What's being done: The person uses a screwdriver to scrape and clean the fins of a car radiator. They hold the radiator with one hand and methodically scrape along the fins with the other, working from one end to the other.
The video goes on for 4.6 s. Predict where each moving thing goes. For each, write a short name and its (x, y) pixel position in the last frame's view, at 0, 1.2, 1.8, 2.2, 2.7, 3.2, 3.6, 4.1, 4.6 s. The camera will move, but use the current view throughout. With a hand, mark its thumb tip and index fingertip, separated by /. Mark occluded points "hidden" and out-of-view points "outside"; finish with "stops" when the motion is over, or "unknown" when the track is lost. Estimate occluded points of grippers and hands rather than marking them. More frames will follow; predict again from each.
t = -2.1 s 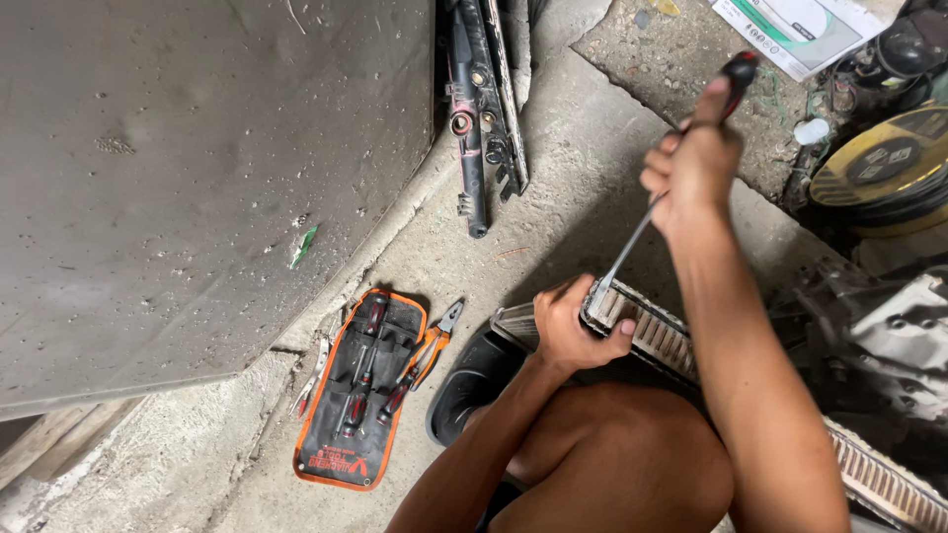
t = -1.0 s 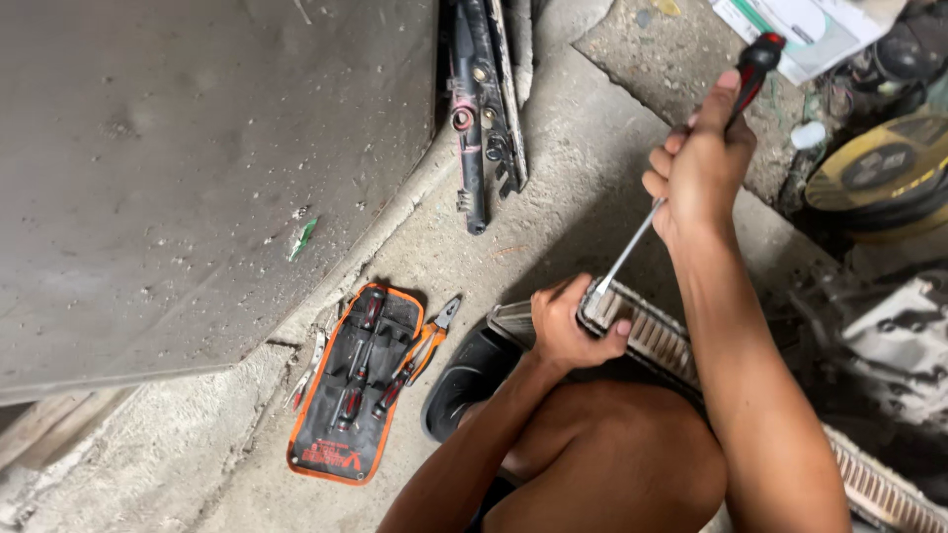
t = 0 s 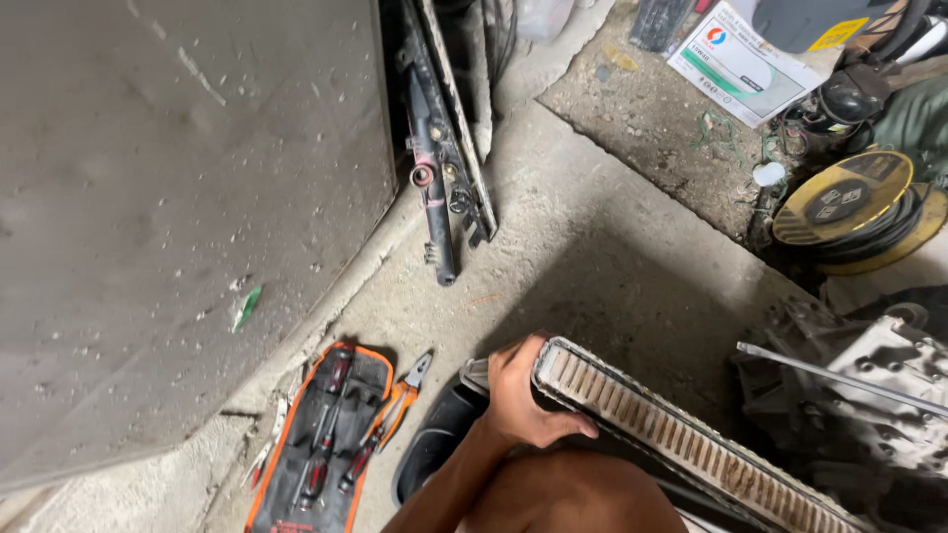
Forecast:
long screwdriver with black and red handle: (904, 398) (593, 372) (392, 394) (433, 434) (431, 430) (462, 432) (431, 444) (434, 453) (446, 456)
car radiator core: (696, 453) (712, 456) (714, 452) (684, 437) (673, 428) (680, 435) (672, 437) stops
left hand: (601, 433)/(564, 356) (510, 383)/(515, 353) (386, 464)/(394, 408) (407, 506)/(401, 433) (414, 507)/(427, 412) outside/(450, 418) (425, 519)/(425, 423) (427, 529)/(427, 437) (441, 521)/(432, 437)
right hand: (856, 394)/(863, 413) (567, 472)/(576, 449) (592, 376)/(618, 301) (564, 377)/(583, 314) (513, 332)/(536, 285) (505, 354)/(522, 286) stops

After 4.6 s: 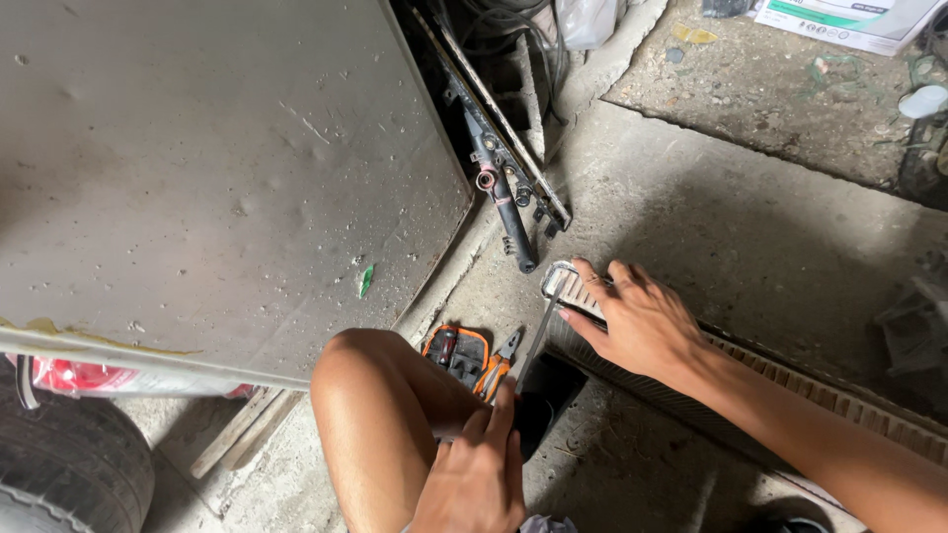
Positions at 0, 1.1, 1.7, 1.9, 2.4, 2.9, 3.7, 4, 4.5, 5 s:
long screwdriver with black and red handle: (514, 388) (527, 384) (533, 382) (538, 372) (540, 385) (544, 388) (542, 410) (541, 402) stops
car radiator core: (744, 370) (749, 362) (752, 361) (751, 366) (756, 365) (762, 370) (764, 371) (764, 366) (761, 366) (753, 370)
left hand: (513, 438)/(502, 373) (528, 443)/(514, 383) (530, 435)/(518, 378) (535, 426)/(524, 371) (538, 468)/(524, 373) (541, 462)/(532, 373) (540, 466)/(530, 396) (539, 458)/(528, 391) (542, 468)/(528, 383) (540, 448)/(534, 384)
right hand: (571, 316)/(581, 257) (584, 308)/(593, 252) (584, 311)/(590, 253) (583, 310)/(590, 254) (585, 314)/(591, 255) (593, 316)/(603, 258) (596, 313)/(602, 250) (596, 305)/(602, 249) (584, 328)/(613, 257) (578, 325)/(607, 257)

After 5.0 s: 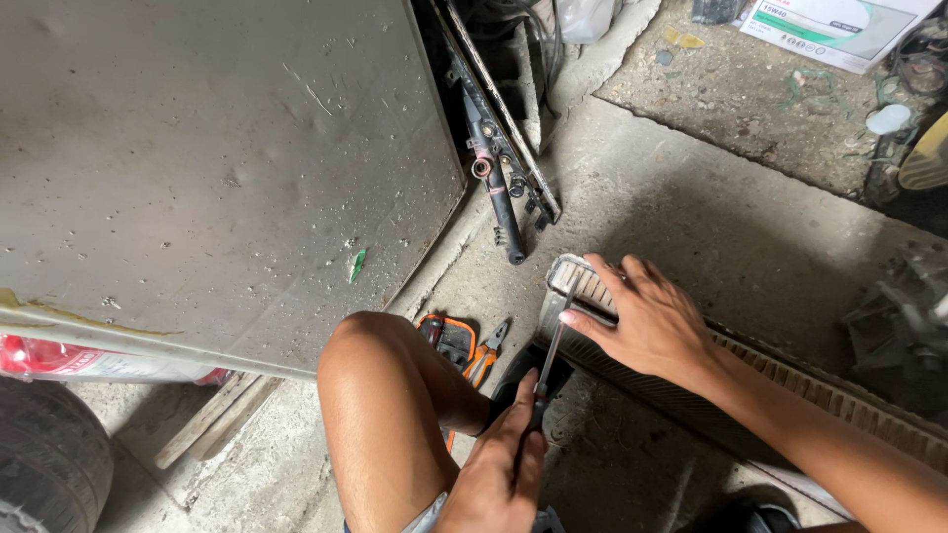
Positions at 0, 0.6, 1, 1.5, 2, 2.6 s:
long screwdriver with black and red handle: (541, 391) (533, 412) (526, 416) (520, 415) (526, 412) (520, 418)
left hand: (534, 439)/(528, 375) (538, 464)/(525, 413) (526, 469)/(513, 413) (519, 462)/(508, 408) (525, 462)/(514, 407) (507, 471)/(510, 406)
right hand: (571, 318)/(599, 251) (561, 322)/(597, 258) (558, 327)/(595, 260) stops

